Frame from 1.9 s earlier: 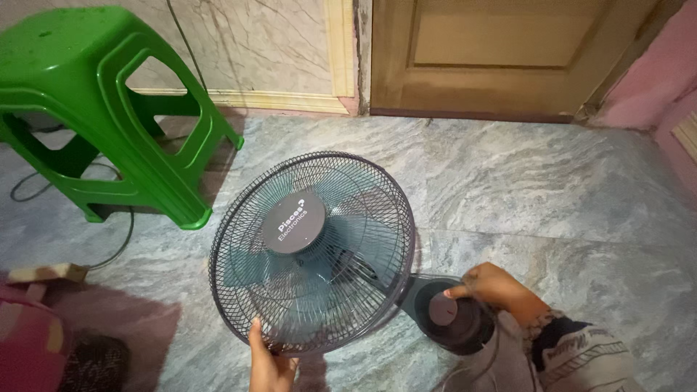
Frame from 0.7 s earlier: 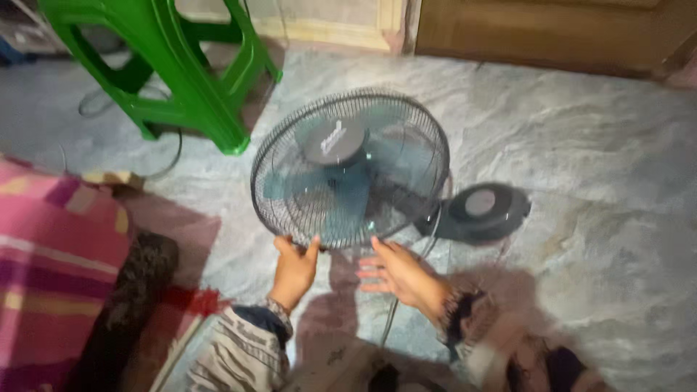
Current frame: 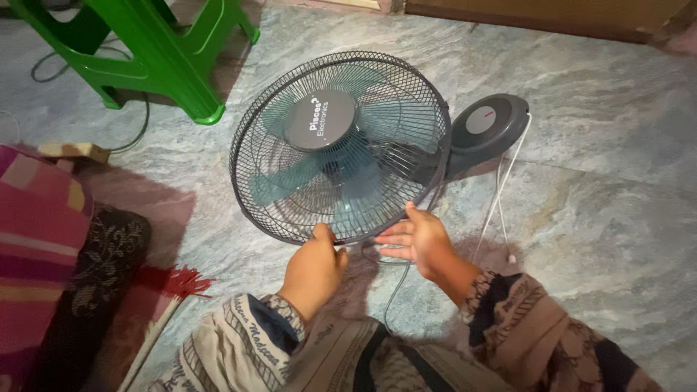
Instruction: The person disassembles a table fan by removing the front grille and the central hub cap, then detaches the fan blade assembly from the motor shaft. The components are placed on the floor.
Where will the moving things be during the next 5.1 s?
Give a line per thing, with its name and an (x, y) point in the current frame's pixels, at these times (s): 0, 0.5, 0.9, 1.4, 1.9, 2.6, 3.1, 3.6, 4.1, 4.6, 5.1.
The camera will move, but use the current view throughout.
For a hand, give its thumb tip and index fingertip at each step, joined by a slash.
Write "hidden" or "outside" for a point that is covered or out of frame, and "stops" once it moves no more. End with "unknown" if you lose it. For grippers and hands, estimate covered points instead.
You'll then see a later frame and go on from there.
left hand: (343, 250)/(327, 239) (338, 253)/(371, 185) (353, 251)/(377, 184) (370, 255)/(392, 189) (370, 253)/(392, 188) (368, 254)/(391, 190) (365, 254)/(390, 190) (366, 251)/(388, 186) (365, 254)/(389, 188) (363, 256)/(389, 190) (373, 257)/(390, 189)
right hand: (412, 204)/(402, 215) (408, 202)/(398, 216) (412, 202)/(407, 215) (416, 220)/(401, 241) (412, 224)/(399, 242) (409, 220)/(406, 240) (409, 218)/(406, 237) (387, 243)/(422, 231) (387, 243)/(401, 180) (403, 242)/(406, 181) (408, 245)/(407, 183)

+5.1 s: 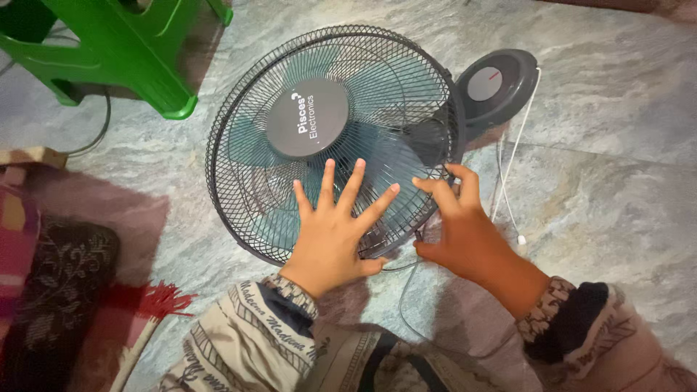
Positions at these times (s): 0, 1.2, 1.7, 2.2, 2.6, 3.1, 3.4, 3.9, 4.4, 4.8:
grey electric fan with blue blades: (348, 142) (358, 138) (366, 138) (373, 137) (373, 135) (371, 132) (378, 130) stops
left hand: (380, 267)/(399, 189) (386, 272)/(395, 184) (386, 290)/(399, 199) (364, 287)/(410, 217) (372, 287)/(417, 218) (382, 275)/(426, 214) (397, 268)/(439, 208) (419, 264)/(453, 195) (416, 261)/(450, 195) (413, 265)/(447, 196)
right hand: (420, 251)/(416, 180) (400, 215)/(404, 197) (447, 176)/(445, 175) (477, 156)/(466, 160) (460, 182)/(447, 187) (471, 242)/(432, 253) (462, 243)/(429, 258) (470, 231)/(437, 244) (463, 230)/(438, 243) (461, 228)/(450, 248)

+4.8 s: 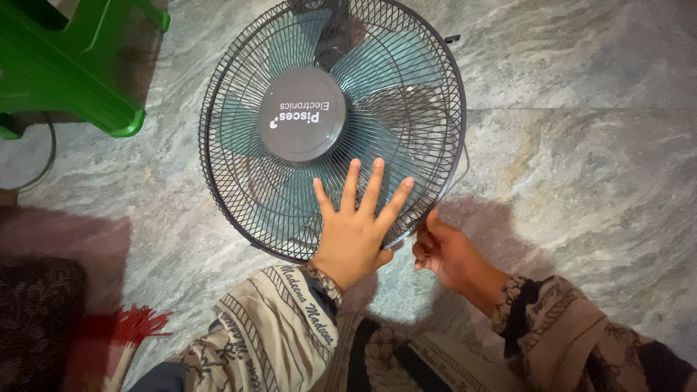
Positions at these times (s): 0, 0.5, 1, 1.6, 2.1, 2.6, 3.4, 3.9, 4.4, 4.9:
grey electric fan with blue blades: (329, 122) (324, 123) (329, 119) (328, 120) (333, 117) (330, 116) (328, 118) (330, 118) (332, 116) (352, 106)
left hand: (390, 256)/(411, 183) (390, 253)/(406, 179) (386, 253)/(401, 181) (397, 250)/(410, 179) (388, 246)/(408, 177) (384, 250)/(407, 180) (384, 251)/(408, 183) (385, 249)/(407, 181) (381, 258)/(410, 195) (353, 245)/(383, 199)
right hand: (434, 210)/(426, 232) (431, 202)/(425, 229) (427, 213)/(407, 229) (430, 209)/(407, 217) (431, 206)/(414, 224) (400, 244)/(420, 214) (405, 233)/(415, 152) (419, 231)/(417, 154) (435, 220)/(432, 142) (467, 199)/(483, 126)

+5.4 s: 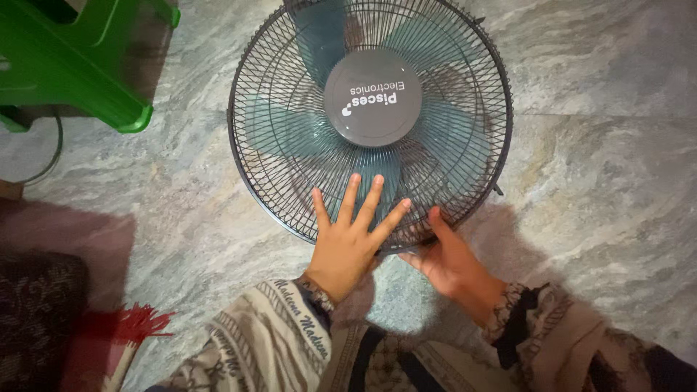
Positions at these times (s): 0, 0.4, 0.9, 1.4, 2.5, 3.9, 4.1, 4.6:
grey electric fan with blue blades: (368, 109) (368, 111) (376, 111) (380, 107) (381, 99) (376, 99) (380, 100) (388, 113)
left hand: (379, 259)/(408, 203) (350, 277)/(361, 195) (326, 215)/(387, 204) (379, 228)/(413, 200) (384, 216)/(422, 188) (384, 227)/(417, 194) (350, 222)/(402, 197) (344, 223)/(389, 188)
right hand: (436, 210)/(415, 209) (435, 206)/(422, 213) (489, 172)/(462, 180) (462, 227)/(415, 243) (419, 253)/(470, 209) (438, 234)/(469, 165) (457, 232)/(483, 160) (506, 215)/(521, 148)

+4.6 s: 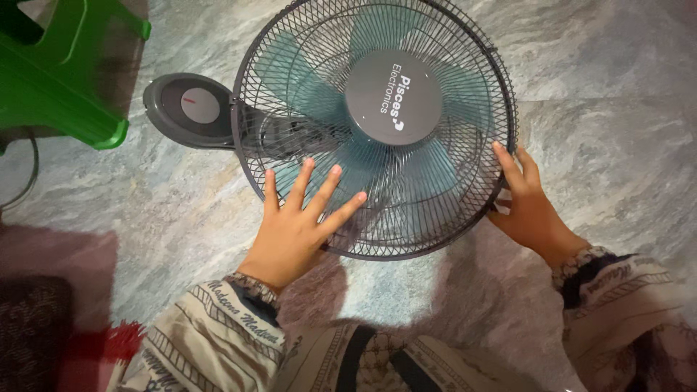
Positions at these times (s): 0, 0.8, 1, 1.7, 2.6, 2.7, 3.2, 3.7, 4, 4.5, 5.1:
left hand: (324, 232)/(365, 195) (358, 233)/(384, 186) (348, 217)/(383, 185) (371, 239)/(404, 188) (385, 239)/(415, 182) (383, 241)/(414, 180) (382, 231)/(414, 175) (376, 241)/(410, 175) (375, 240)/(413, 176) (375, 241)/(408, 175) (371, 242)/(406, 183)
right hand: (485, 212)/(495, 146) (399, 247)/(384, 183) (406, 251)/(388, 189) (424, 243)/(407, 259) (433, 232)/(409, 255) (433, 228)/(415, 253) (428, 228)/(399, 245) (429, 229)/(423, 233) (430, 226)/(406, 248) (388, 247)/(437, 190) (391, 244)/(422, 176)

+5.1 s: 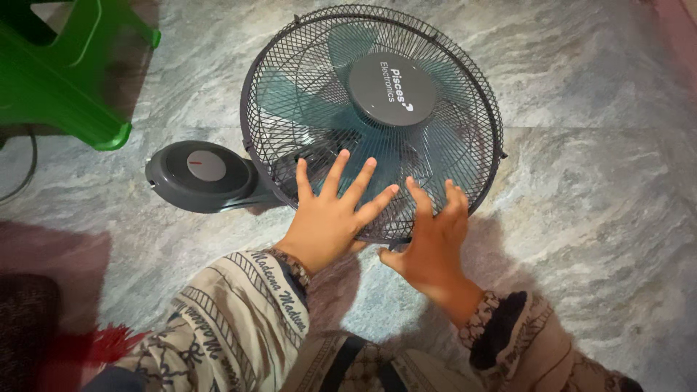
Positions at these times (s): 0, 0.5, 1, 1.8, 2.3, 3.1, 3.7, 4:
grey electric fan with blue blades: (355, 126) (353, 126) (342, 138) (331, 174) (334, 177) (338, 177) (329, 173) (321, 171)
left hand: (362, 246)/(397, 189) (352, 251)/(388, 194) (299, 256)/(344, 198) (230, 254)/(260, 224) (248, 206)/(211, 164) (254, 204)/(211, 167) (249, 196)/(206, 154) (231, 190)/(200, 159)
right hand: (381, 248)/(411, 183) (374, 259)/(403, 190) (389, 226)/(411, 190) (457, 178)/(472, 168) (461, 179)/(481, 169) (470, 179)/(487, 170) (464, 177)/(467, 178) (457, 175)/(459, 178)

